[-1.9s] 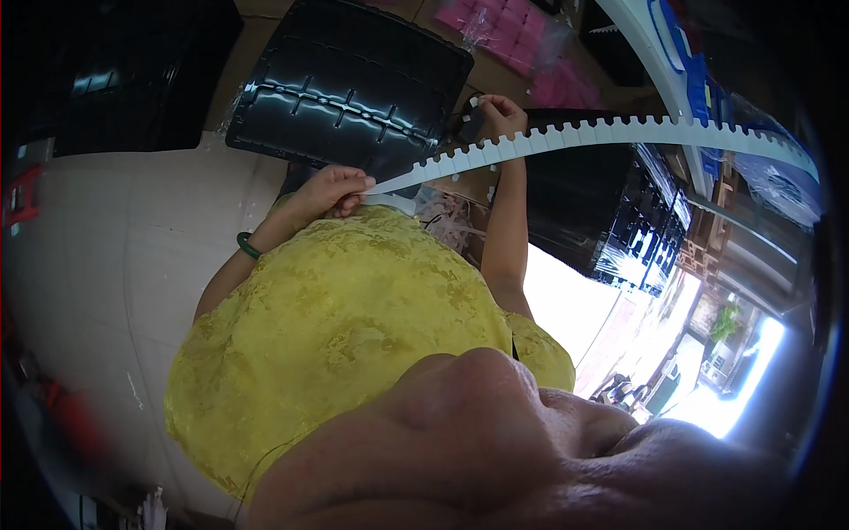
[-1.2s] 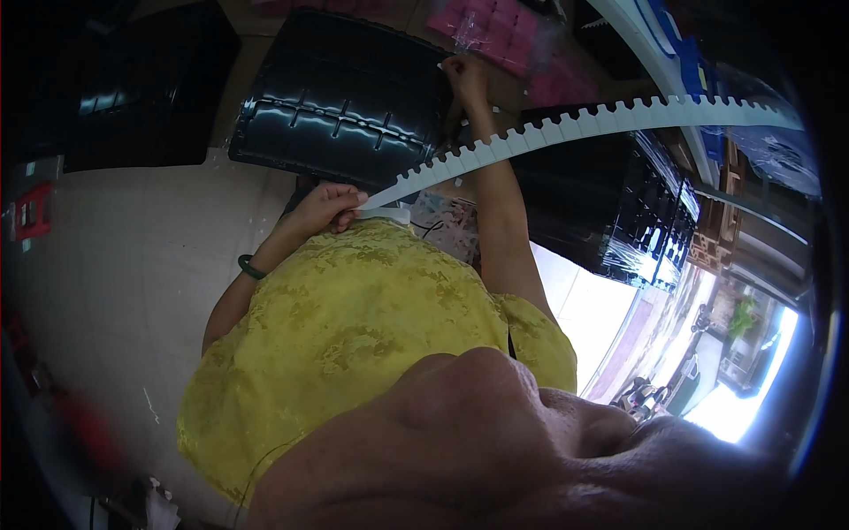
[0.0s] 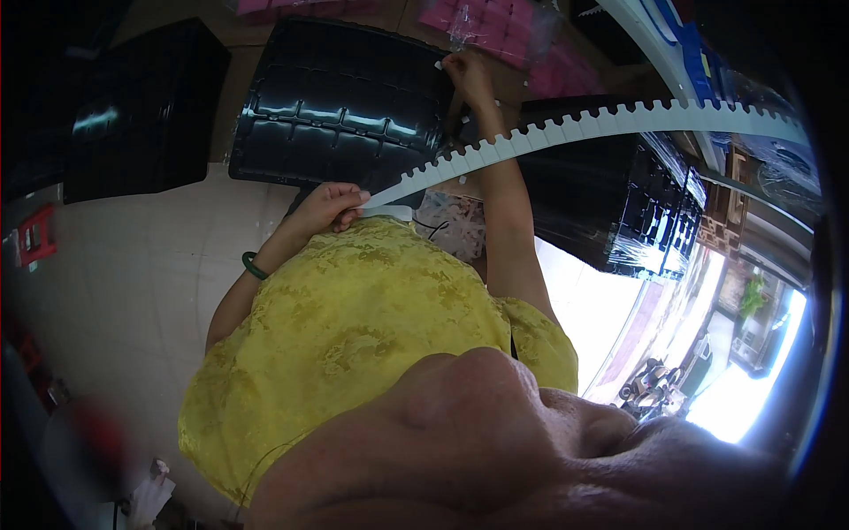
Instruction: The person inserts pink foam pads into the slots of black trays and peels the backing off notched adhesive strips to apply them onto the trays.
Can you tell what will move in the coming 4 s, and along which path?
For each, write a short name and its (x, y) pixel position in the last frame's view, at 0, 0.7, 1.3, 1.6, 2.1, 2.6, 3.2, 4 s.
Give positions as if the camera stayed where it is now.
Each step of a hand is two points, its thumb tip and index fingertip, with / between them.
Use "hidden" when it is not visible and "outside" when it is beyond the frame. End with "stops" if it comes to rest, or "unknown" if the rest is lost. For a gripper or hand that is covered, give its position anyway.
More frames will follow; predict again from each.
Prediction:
white notched adhesive strip: (570, 130) (568, 125) (576, 129) (574, 127) (577, 125) (577, 118) (576, 122) (563, 113)
left hand: (366, 193)/(355, 211) (358, 189)/(349, 205) (368, 196)/(357, 212) (359, 191)/(349, 208) (360, 192)/(349, 210) (366, 190)/(353, 207) (361, 184)/(349, 200) (362, 169)/(356, 187)
right hand: (443, 62)/(448, 59) (436, 74)/(440, 69) (440, 66)/(447, 61) (439, 71)/(446, 64) (434, 65)/(442, 62) (449, 80)/(452, 78) (439, 71)/(443, 69) (489, 195)/(488, 189)

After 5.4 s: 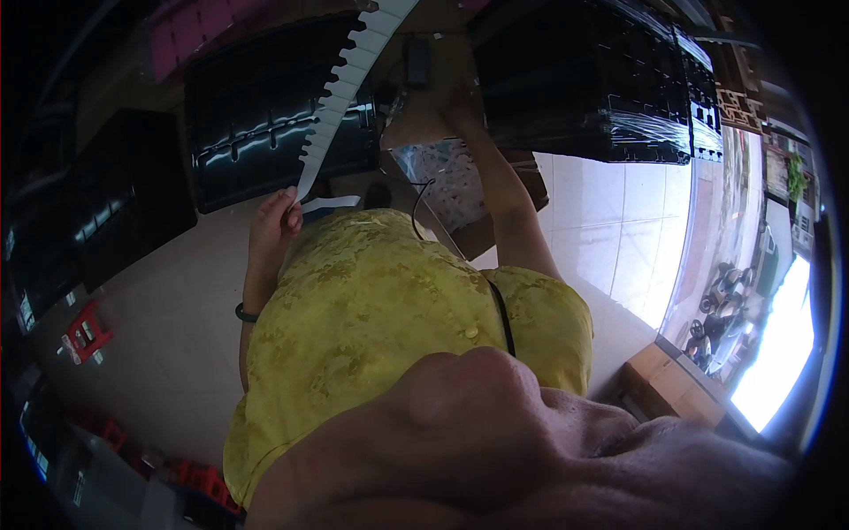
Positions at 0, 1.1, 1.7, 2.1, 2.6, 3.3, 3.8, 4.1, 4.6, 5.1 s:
white notched adhesive strip: (358, 60) (442, 82) (433, 98) (402, 70) (410, 4) (431, 45) (400, 37) (312, 46) (208, 46) (203, 27)
small white adhesive tab: hidden hidden hidden hidden hidden hidden hidden (274, 99) (206, 68) (201, 71)
left hand: (289, 189)/(294, 206) (327, 179)/(331, 196) (330, 189)/(335, 205) (313, 191)/(320, 206) (294, 193)/(301, 207) (343, 159)/(343, 182) (320, 184)/(321, 205) (271, 192)/(275, 212) (223, 176)/(228, 196) (217, 167)/(223, 187)
right hand: (447, 103)/(450, 91) (446, 120)/(472, 103) (444, 119)/(470, 102) (444, 109)/(458, 92) (427, 53)/(433, 38) (442, 133)/(440, 123) (350, 148)/(341, 146) (279, 90)/(279, 89) (206, 62)/(209, 57) (201, 65)/(206, 62)

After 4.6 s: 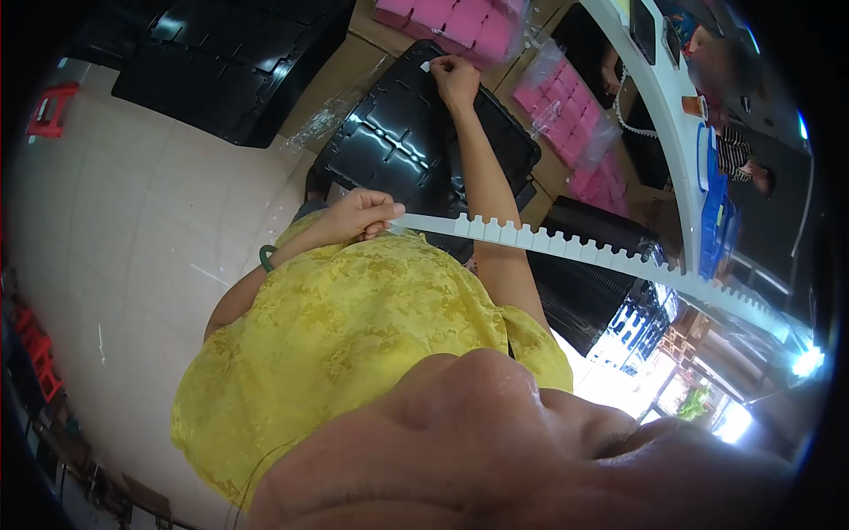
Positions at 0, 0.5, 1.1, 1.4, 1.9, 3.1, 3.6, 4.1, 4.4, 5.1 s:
white notched adhesive strip: (597, 257) (608, 246) (677, 252) (680, 238) (663, 248) stops
pink slotted foam pad: (448, 16) (448, 16) (448, 16) (448, 16) (448, 16) (462, 149) (444, 156) stops
left hand: (401, 208)/(386, 225) (408, 199)/(391, 215) (550, 290)/(543, 286) (513, 227)/(512, 207) (457, 106)/(460, 108) (411, 153)/(404, 147) (368, 183)/(369, 184) (341, 161)/(335, 161) (394, 99)/(375, 81) (431, 75)/(409, 52)
right hand: (434, 64)/(437, 62) (433, 66)/(435, 65) (508, 303)/(512, 303) (536, 266)/(539, 263) (497, 55)/(498, 49) (496, 244)/(498, 240) (479, 257)/(482, 252) (507, 242)/(516, 234) (522, 157)/(548, 160) (514, 153)/(541, 154)

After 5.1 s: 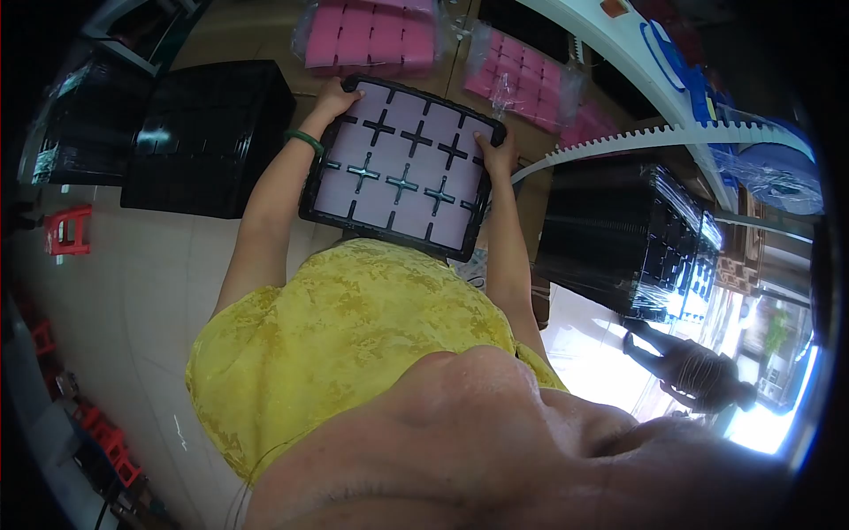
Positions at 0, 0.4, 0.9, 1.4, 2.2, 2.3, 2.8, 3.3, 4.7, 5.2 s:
white notched adhesive strip: (650, 138) (650, 138) (650, 138) (650, 138) (650, 138) (650, 138) (650, 138) (650, 138) (636, 134) (603, 213)
black plastic tray: (402, 164) (402, 164) (402, 164) (402, 164) (402, 164) (402, 164) (402, 164) (408, 166) (214, 180) (214, 180)
left hand: (368, 95)/(345, 84) (346, 110)/(322, 93) (334, 198)/(306, 168) (327, 197)/(300, 168) (357, 106)/(319, 85) (370, 94)/(337, 78) (359, 92)/(337, 82) (317, 151)/(315, 148) (280, 158)/(266, 140) (491, 245)/(489, 254)
right hand: (477, 135)/(506, 127) (484, 149)/(515, 140) (453, 233)/(493, 205) (451, 236)/(491, 202) (454, 223)/(502, 191) (453, 222)/(501, 191) (451, 224)/(496, 196) (475, 219)/(511, 203) (536, 163)/(548, 163) (513, 236)/(503, 223)

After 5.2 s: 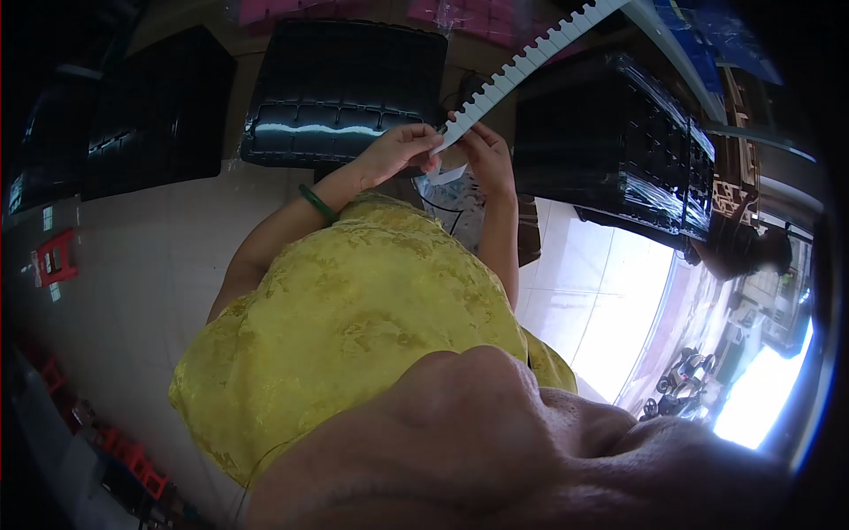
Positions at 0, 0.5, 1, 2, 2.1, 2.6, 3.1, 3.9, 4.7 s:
white notched adhesive strip: (544, 50) (538, 110) (529, 93) (543, 118) (541, 124) (396, 101) (317, 67) (529, 65) (533, 15)
small white adhesive tab: hidden (421, 151) (401, 150) hidden hidden hidden hidden hidden hidden
small white adhesive tab: hidden hidden hidden hidden (410, 191) (277, 139) hidden hidden hidden
left hand: (438, 138)/(439, 149) (415, 205)/(414, 217) (417, 196)/(418, 206) (412, 201)/(412, 218) (406, 203)/(405, 219) (329, 194)/(336, 208) (298, 179)/(304, 192) (370, 176)/(372, 191) (376, 144)/(373, 158)
right hand: (464, 128)/(452, 118) (431, 144)/(429, 143) (407, 145)/(410, 141) (437, 181)/(428, 174) (431, 186)/(420, 180) (282, 135)/(286, 128) (265, 141)/(268, 134) (457, 170)/(451, 160) (428, 54)/(431, 53)

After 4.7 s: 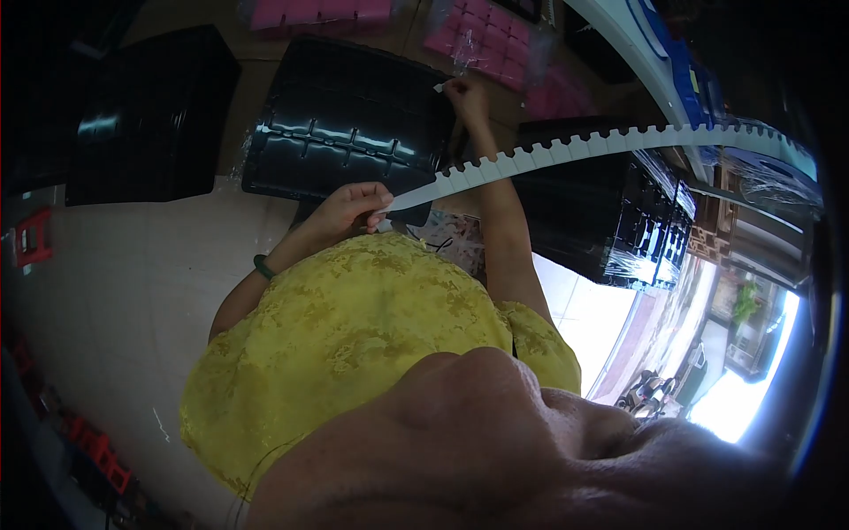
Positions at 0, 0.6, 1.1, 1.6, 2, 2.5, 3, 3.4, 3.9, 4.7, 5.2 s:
white notched adhesive strip: (590, 146) (593, 144) (598, 142) (600, 141) (594, 130) (583, 124) (576, 106) (577, 101) (647, 122) (667, 123) (667, 123)
pink slotted foam pad: (321, 11) (321, 11) (321, 11) (321, 11) (321, 11) (321, 11) (321, 11) (321, 11) (321, 11) (321, 11) outside
left hand: (387, 195)/(383, 209) (396, 192)/(391, 205) (395, 199)/(392, 214) (396, 189)/(391, 203) (397, 185)/(394, 201) (371, 185)/(374, 199) (328, 148)/(329, 165) (333, 129)/(332, 145) (491, 148)/(507, 149) (309, 55)/(318, 53) outside
right hand: (445, 86)/(448, 84) (451, 102)/(451, 100) (441, 92)/(448, 88) (451, 94)/(452, 91) (486, 212)/(488, 208) (432, 153)/(430, 149) (306, 41)/(309, 39) (296, 57)/(298, 53) (495, 166)/(497, 162) (339, 13)/(340, 8) outside

